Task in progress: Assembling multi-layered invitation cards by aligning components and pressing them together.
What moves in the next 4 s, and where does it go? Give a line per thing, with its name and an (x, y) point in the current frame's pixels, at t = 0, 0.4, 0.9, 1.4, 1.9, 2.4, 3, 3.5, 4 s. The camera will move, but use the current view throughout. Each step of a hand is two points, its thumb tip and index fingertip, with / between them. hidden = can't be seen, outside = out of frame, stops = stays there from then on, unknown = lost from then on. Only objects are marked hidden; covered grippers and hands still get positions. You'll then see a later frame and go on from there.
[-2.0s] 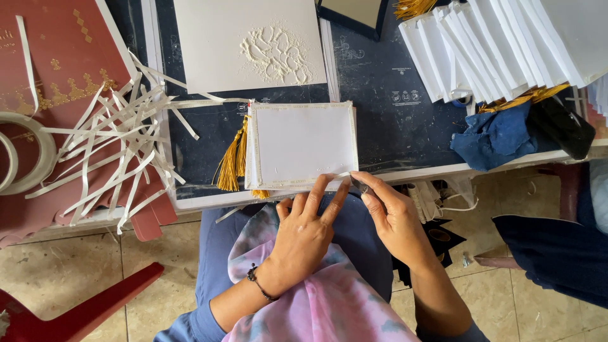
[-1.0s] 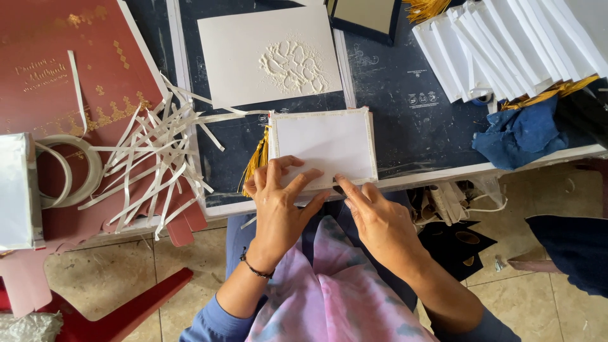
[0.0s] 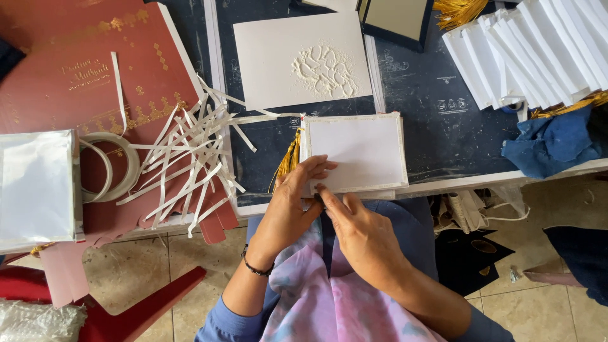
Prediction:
pink craft knife: (321, 199) hidden hidden hidden (369, 195) (339, 187) (338, 191) stops
left hand: (320, 201)/(326, 160) (319, 199)/(323, 159) (314, 200)/(323, 161) (316, 203)/(315, 148) (314, 201)/(321, 168) (310, 199)/(313, 200) (316, 206)/(320, 208) (324, 195)/(321, 195) (323, 199)/(318, 199)
right hand: (333, 213)/(322, 190) (338, 213)/(323, 187) (342, 216)/(321, 191) (344, 207)/(322, 184) (365, 210)/(359, 194) (342, 190)/(343, 186) (342, 194)/(343, 192) (350, 188)/(344, 191) (350, 192)/(346, 193)

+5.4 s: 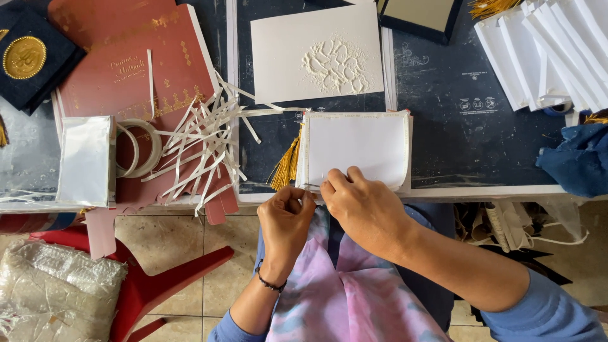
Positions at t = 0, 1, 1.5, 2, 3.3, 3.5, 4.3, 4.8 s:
pink craft knife: (321, 187) (425, 164) (427, 193) (423, 196) (431, 189) (422, 198) (415, 199) (464, 146)
white tape backing strip: (356, 188) (385, 207) (400, 215) (407, 218) (389, 194) (391, 194) (383, 190) hidden
left hand: (305, 196)/(309, 203) (351, 229)/(351, 233) (376, 241)/(383, 240) (387, 246)/(390, 251) (385, 199)/(384, 196) (388, 198)/(385, 200) (378, 184)/(380, 189) (226, 155)/(225, 137)
right hand: (340, 195)/(340, 199) (428, 170)/(428, 172) (433, 197)/(435, 199) (429, 201)/(430, 199) (429, 195)/(422, 182) (425, 206)/(420, 200) (422, 210)/(418, 205) (468, 156)/(465, 138)

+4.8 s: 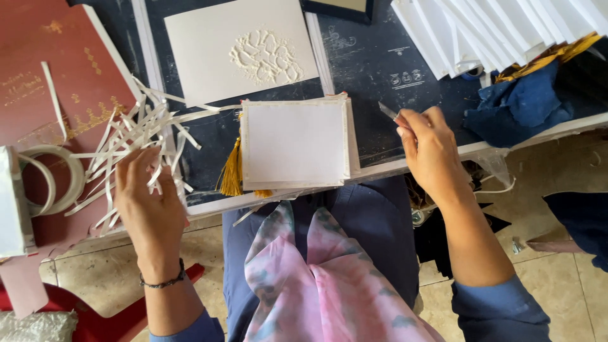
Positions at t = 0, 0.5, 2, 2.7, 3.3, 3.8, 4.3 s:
left hand: (160, 169)/(155, 149) (254, 192)/(237, 168) (219, 171)/(224, 170) (254, 191)/(247, 178) (258, 190)/(252, 180) stops
right hand: (406, 128)/(400, 112) (337, 182)/(347, 149) (267, 55)/(287, 66) (369, 197)/(357, 166) (344, 198)/(332, 168) (364, 195)/(357, 164) (362, 198)/(351, 167)

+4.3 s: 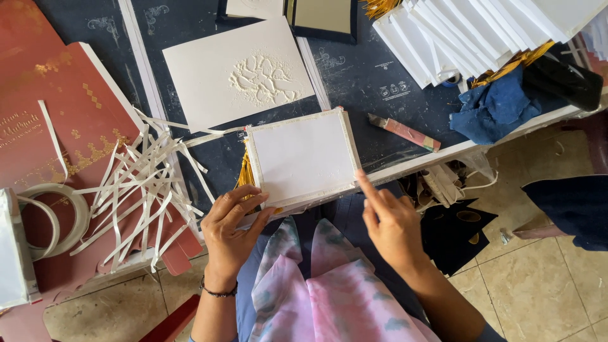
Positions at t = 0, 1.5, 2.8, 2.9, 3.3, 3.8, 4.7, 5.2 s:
right hand: (369, 202)/(357, 174) (279, 94)/(284, 97) (308, 219)/(276, 198) (323, 217)/(292, 195) (314, 220)/(293, 194) (292, 120)/(291, 101) (338, 130)/(311, 132) (341, 211)/(310, 190)

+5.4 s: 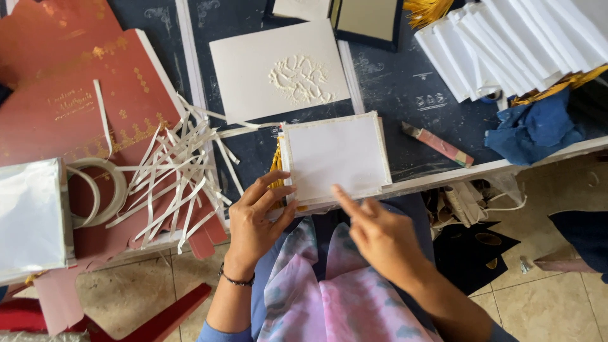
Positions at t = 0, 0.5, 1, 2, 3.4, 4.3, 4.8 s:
white card with gold tassel: (334, 157) (334, 157) (334, 157) (334, 157) (354, 145) (336, 157) (337, 153)
pink craft knife: (438, 144) (438, 144) (438, 144) (438, 144) (438, 144) (435, 142) (453, 152)
left hand: (294, 198)/(291, 192) (295, 198)/(294, 191) (297, 198)/(296, 190) (299, 200)/(296, 189) (300, 207)/(292, 176) (300, 202)/(292, 175) (302, 205)/(307, 195)
right hand: (360, 218)/(336, 189) (388, 214)/(385, 183) (361, 217)/(354, 186) (399, 202)/(404, 174) (357, 183)/(344, 177) (428, 142)/(435, 125) (452, 159)/(454, 143)

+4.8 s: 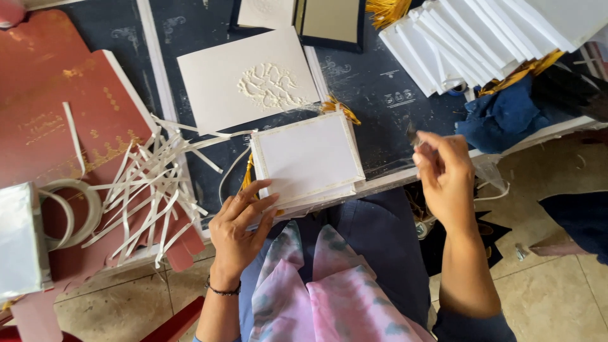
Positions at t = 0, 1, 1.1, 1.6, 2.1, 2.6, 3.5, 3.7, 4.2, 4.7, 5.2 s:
pink craft knife: (419, 144) (369, 189) (367, 190) (367, 188) (368, 187) (366, 187) (364, 188) (365, 188) (366, 187) (361, 184) (381, 187)
left hand: (276, 208)/(279, 198) (285, 199)/(281, 200) (303, 187)/(302, 185) (330, 179)/(351, 168) (329, 179)/(351, 170) (333, 178)/(352, 170) (332, 177)/(350, 169) (332, 177)/(350, 169) (334, 176)/(350, 169) (338, 176)/(350, 170) (351, 187)/(347, 178)
right hand: (420, 152)/(421, 135) (375, 203)/(361, 172) (376, 201)/(358, 175) (377, 197)/(360, 178) (376, 196)/(358, 176) (375, 196)/(358, 176) (377, 198)/(360, 178) (377, 200)/(360, 178) (374, 194)/(358, 175) (370, 199)/(358, 177) (385, 199)/(376, 175)

